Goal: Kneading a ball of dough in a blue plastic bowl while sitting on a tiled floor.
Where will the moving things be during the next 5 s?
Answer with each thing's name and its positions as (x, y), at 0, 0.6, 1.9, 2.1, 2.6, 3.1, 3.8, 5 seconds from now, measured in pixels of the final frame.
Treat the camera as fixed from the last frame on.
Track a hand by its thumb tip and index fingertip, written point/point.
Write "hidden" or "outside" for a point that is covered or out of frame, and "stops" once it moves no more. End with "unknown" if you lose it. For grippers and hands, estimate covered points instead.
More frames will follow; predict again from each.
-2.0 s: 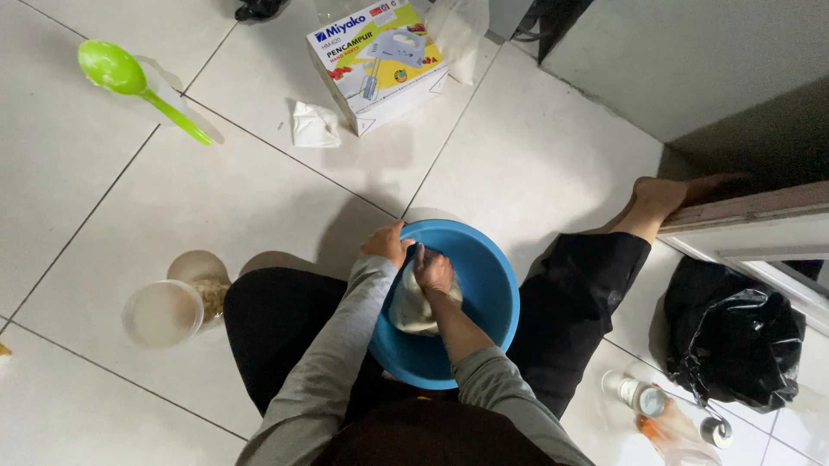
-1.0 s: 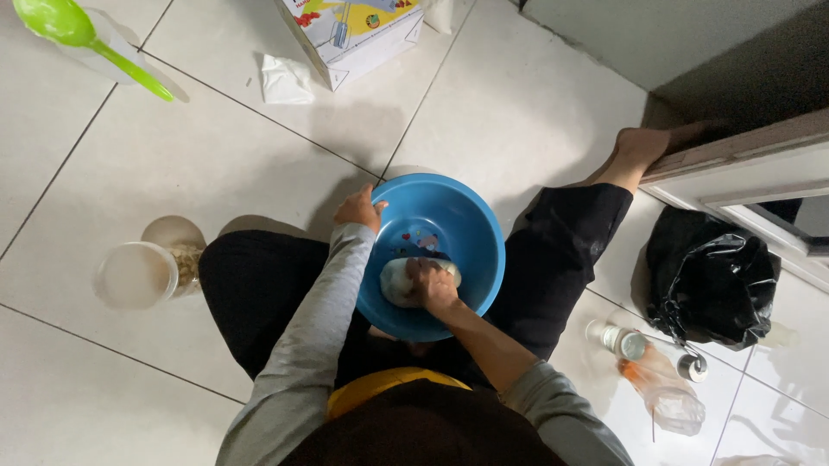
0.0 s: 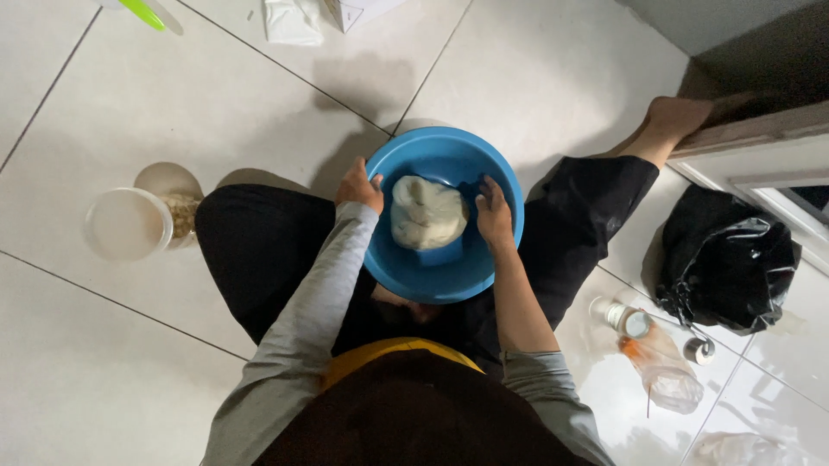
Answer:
ball of white dough: (427, 214) (414, 229) (409, 224) (412, 232) (433, 263) (417, 228) (408, 221) (414, 218)
left hand: (379, 175)/(363, 162) (393, 171)/(371, 157) (384, 179)/(367, 163) (385, 177)/(368, 161) (380, 177)/(364, 162) (382, 187)/(365, 174) (386, 191)/(368, 179) (386, 183)/(369, 166)
right hand: (481, 198)/(488, 178) (433, 195)/(439, 222) (400, 197)/(408, 187) (401, 210)/(411, 204) (434, 256)/(446, 264) (431, 226)/(431, 242) (390, 206)/(405, 212) (452, 200)/(452, 203)

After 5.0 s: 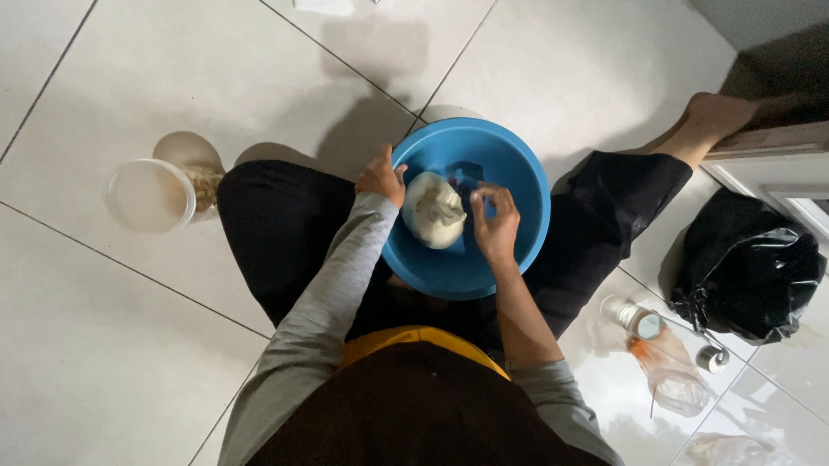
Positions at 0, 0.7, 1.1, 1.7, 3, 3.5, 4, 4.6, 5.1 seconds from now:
ball of white dough: (433, 210) (436, 235) (451, 246) (433, 213) (435, 210) (443, 216) (435, 220) (462, 244) (445, 223)
right hand: (475, 194)/(474, 196) (432, 243)/(437, 242) (460, 258)/(463, 256) (428, 218)/(428, 199) (435, 193)/(438, 176) (489, 204)/(483, 197) (410, 186)/(429, 189) (469, 276)/(473, 245) (445, 219)/(448, 208)

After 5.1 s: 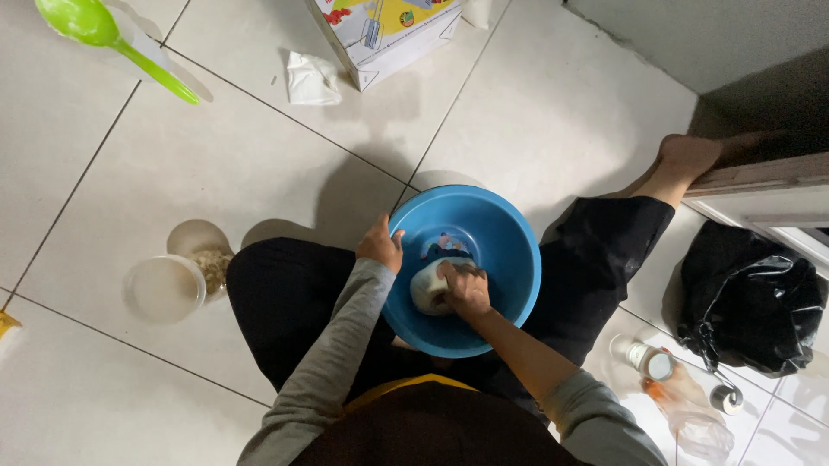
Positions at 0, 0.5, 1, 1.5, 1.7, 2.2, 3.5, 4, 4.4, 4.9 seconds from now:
ball of white dough: (439, 286) (436, 267) (441, 268) (441, 285) (444, 309) (442, 301) (447, 272) (449, 299) (451, 300) (435, 274)
right hand: (439, 282)/(440, 272) (419, 243)/(426, 236) (420, 227)/(435, 224) (433, 261)/(442, 257) (442, 285)/(459, 299) (427, 304)/(444, 288) (429, 221)/(447, 235) (434, 271)/(444, 269) (458, 309)/(451, 294) (425, 261)/(432, 246)

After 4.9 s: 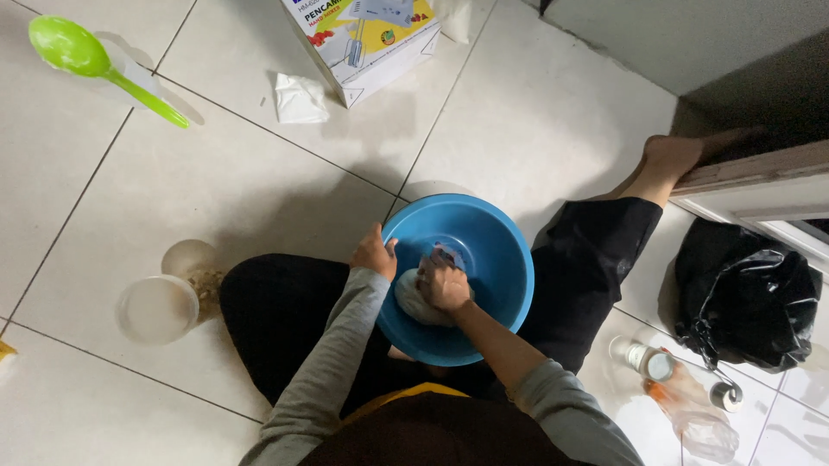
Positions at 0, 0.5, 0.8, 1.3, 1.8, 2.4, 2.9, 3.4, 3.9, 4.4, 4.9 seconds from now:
ball of white dough: (426, 295) (428, 278) (431, 285) (440, 314) (436, 301) (451, 298) (442, 270) (440, 294) (424, 310) (460, 287) (446, 284)
right hand: (416, 282)/(423, 267) (419, 245)/(423, 236) (418, 253)/(417, 237) (422, 322)/(436, 309) (428, 323)/(436, 275) (456, 297)/(464, 269) (443, 301)/(445, 271) (487, 238)/(481, 236) (418, 320)/(423, 281) (447, 297)/(473, 282) (461, 298)/(454, 291)

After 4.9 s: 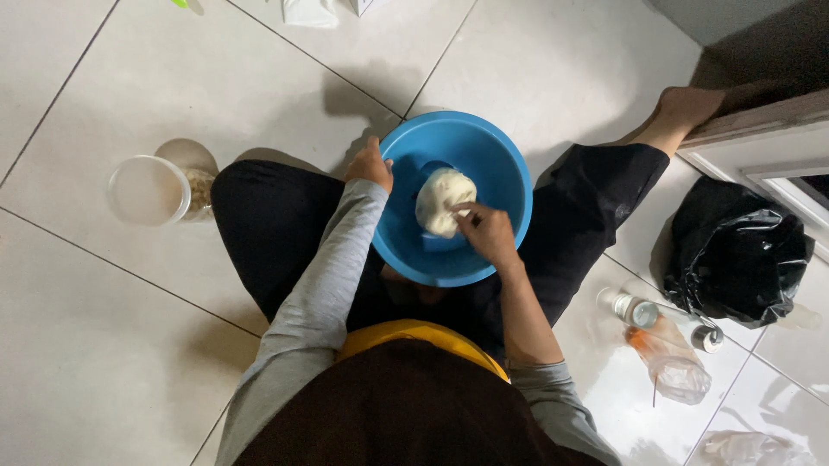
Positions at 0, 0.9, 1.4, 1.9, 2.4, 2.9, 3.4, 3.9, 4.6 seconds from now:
ball of white dough: (444, 202) (435, 228) (434, 191) (432, 203) (433, 231) (436, 191) (425, 197) (455, 199) (439, 193)
right hand: (457, 218)/(452, 211) (431, 240)/(445, 225) (430, 213)/(445, 194) (423, 168)/(447, 128) (423, 235)/(434, 213) (431, 236)/(431, 208) (397, 206)/(418, 165) (454, 196)/(479, 184) (415, 224)/(420, 179)

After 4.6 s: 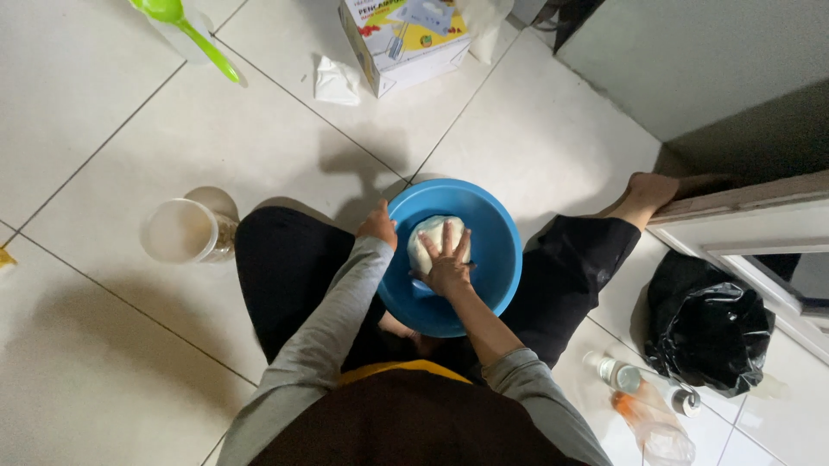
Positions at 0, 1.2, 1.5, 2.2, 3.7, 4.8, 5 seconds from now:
right hand: (414, 273)/(421, 232) (432, 254)/(442, 243) (424, 274)/(429, 281) (434, 220)/(445, 208) (399, 249)/(411, 225) (425, 266)/(424, 261) (428, 276)/(428, 275)

